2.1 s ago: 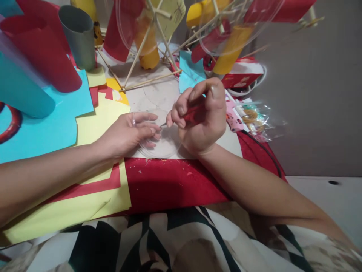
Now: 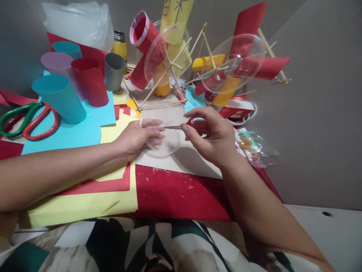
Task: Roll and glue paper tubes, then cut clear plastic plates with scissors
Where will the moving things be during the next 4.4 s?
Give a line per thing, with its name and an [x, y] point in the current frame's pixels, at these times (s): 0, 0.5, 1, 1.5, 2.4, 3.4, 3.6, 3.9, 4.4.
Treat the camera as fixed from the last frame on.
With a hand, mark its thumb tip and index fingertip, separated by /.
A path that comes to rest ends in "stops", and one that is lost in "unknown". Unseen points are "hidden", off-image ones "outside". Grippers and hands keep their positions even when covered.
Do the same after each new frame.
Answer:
clear round plastic plate: [162, 132] [160, 118] [156, 120] [157, 124] [165, 149] [170, 147] [170, 147] [165, 147] [161, 144]
small red-handled scissors: [188, 127] [183, 130] [173, 134] [183, 129] [195, 131] [194, 128] [195, 131] [195, 132] [182, 127]
left hand: [163, 133]/[162, 123] [160, 123]/[161, 118] [157, 123]/[156, 119] [156, 127]/[157, 122] [162, 133]/[163, 120] unknown
right hand: [182, 127]/[183, 120] [178, 133]/[177, 131] [172, 135]/[167, 137] [181, 131]/[178, 133] [188, 130]/[187, 125] [208, 102]/[193, 109] [212, 102]/[194, 114] [212, 105]/[192, 119] [192, 107]/[180, 121]

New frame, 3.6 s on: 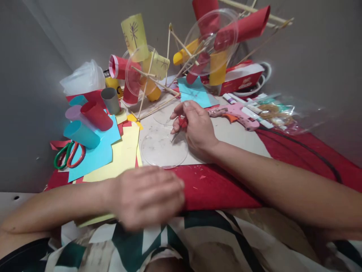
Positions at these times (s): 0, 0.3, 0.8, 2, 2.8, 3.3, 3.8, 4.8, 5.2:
clear round plastic plate: [165, 147] [163, 148] [160, 145] [158, 146] [163, 148] [166, 149] [166, 149] [163, 146] [162, 140]
small red-handled scissors: [181, 126] [176, 128] [167, 128] [159, 130] [154, 137] [170, 132] [164, 131] [183, 119] [187, 122]
right hand: [182, 98]/[176, 111] [176, 104]/[173, 118] [166, 109]/[165, 122] [162, 112]/[162, 121] [153, 131]/[153, 137] [168, 110]/[170, 121] [164, 113]/[165, 124] [176, 97]/[182, 107] [168, 127]/[176, 126]

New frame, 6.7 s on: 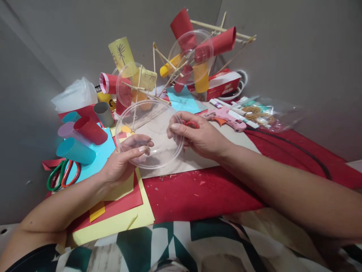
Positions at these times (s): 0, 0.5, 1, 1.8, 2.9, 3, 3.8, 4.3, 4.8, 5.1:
clear round plastic plate: [150, 134] [150, 135] [159, 150] [159, 153] [160, 156] [160, 156] [164, 158] stops
small red-handled scissors: [191, 127] [210, 117] [191, 154] [175, 156] [166, 137] [165, 137] [162, 147] [160, 143] [160, 151] [158, 150]
left hand: [149, 148]/[148, 140] [149, 145]/[149, 138] [158, 153]/[159, 152] [162, 159]/[159, 157] [155, 158]/[154, 156] [154, 157]/[155, 156] [150, 155]/[155, 152] [149, 154]/[154, 151] [151, 159]/[156, 155] [151, 160]/[156, 158]
right hand: [167, 124]/[172, 129] [234, 75]/[203, 100] [183, 154]/[188, 143] [169, 152]/[174, 151] [155, 131]/[161, 130] [155, 132]/[159, 130] [149, 144]/[153, 142] [148, 142]/[148, 143] [149, 148]/[156, 144] [154, 139]/[153, 139]

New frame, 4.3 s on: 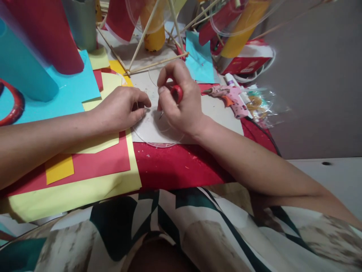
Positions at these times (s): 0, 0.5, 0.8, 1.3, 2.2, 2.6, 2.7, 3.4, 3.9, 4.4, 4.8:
clear round plastic plate: [158, 119] [159, 119] [159, 121] [159, 121] [160, 121] [159, 121] [159, 121] [156, 121] [156, 121] [163, 118] [196, 64]
small red-handled scissors: [173, 97] [176, 106] [171, 106] [174, 104] [172, 104] [172, 103] [176, 101] [209, 87] [190, 97] [211, 88] [277, 57]
left hand: [145, 111]/[150, 110] [145, 118]/[151, 115] [144, 120]/[150, 119] [144, 119]/[148, 119] [144, 119]/[148, 120] [144, 119]/[147, 121] [144, 119]/[147, 121] [133, 104]/[141, 100] [133, 100]/[138, 88] [160, 71]/[160, 45] [195, 76]/[188, 68]
right hand: [155, 90]/[154, 91] [162, 97]/[171, 95] [176, 82]/[168, 86] [187, 79]/[180, 81] [183, 84]/[174, 89] [187, 79]/[179, 83] [191, 75]/[183, 79] [201, 73]/[202, 70] [172, 104]/[169, 90] [185, 97]/[189, 95] [254, 46]/[246, 56]

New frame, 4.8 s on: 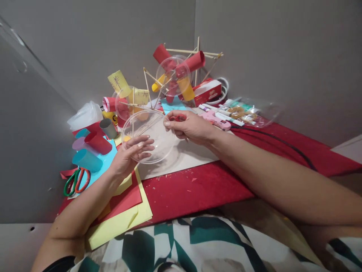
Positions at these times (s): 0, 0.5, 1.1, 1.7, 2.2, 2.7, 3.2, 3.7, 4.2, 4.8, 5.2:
clear round plastic plate: [148, 137] [147, 139] [138, 133] [140, 134] [137, 135] [137, 136] [138, 136] [140, 136] [142, 138] stops
small red-handled scissors: [178, 121] [173, 126] [178, 126] [166, 134] [163, 141] [163, 143] [161, 143] [161, 146] stops
left hand: [145, 144]/[147, 138] [144, 147]/[145, 142] [137, 141]/[137, 138] [141, 144]/[140, 141] [140, 145]/[138, 140] [140, 147]/[137, 138] [140, 147]/[139, 136] [142, 149]/[143, 138] [144, 150]/[145, 139] stops
right hand: [160, 126]/[168, 124] [157, 128]/[165, 128] [179, 101]/[170, 112] [158, 133]/[166, 130] [157, 141]/[153, 144] [157, 144]/[151, 145] [157, 144]/[151, 147] [151, 145]/[154, 149] [158, 147]/[155, 152] [158, 148]/[156, 152] [154, 145]/[155, 148]

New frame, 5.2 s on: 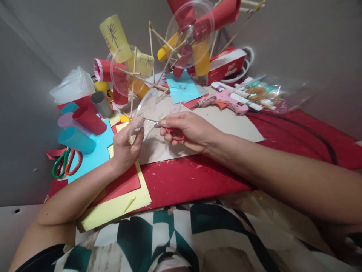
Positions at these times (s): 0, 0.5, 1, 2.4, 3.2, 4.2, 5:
clear round plastic plate: [143, 116] [146, 119] [144, 119] [143, 121] [146, 121] [166, 147] [164, 147]
small red-handled scissors: [166, 129] [163, 128] [166, 129] [165, 130] [164, 126] [182, 137] [169, 138]
left hand: [143, 131]/[146, 121] [144, 132]/[148, 123] [142, 132]/[146, 125] [145, 132]/[147, 124] [140, 130]/[147, 121] [159, 153]/[162, 153] [154, 157]/[163, 149]
right hand: [157, 125]/[159, 129] [160, 133]/[158, 135] [159, 126]/[159, 131] [158, 129]/[158, 134] [162, 127]/[156, 131] [181, 139]/[179, 144] [171, 137]/[169, 142]

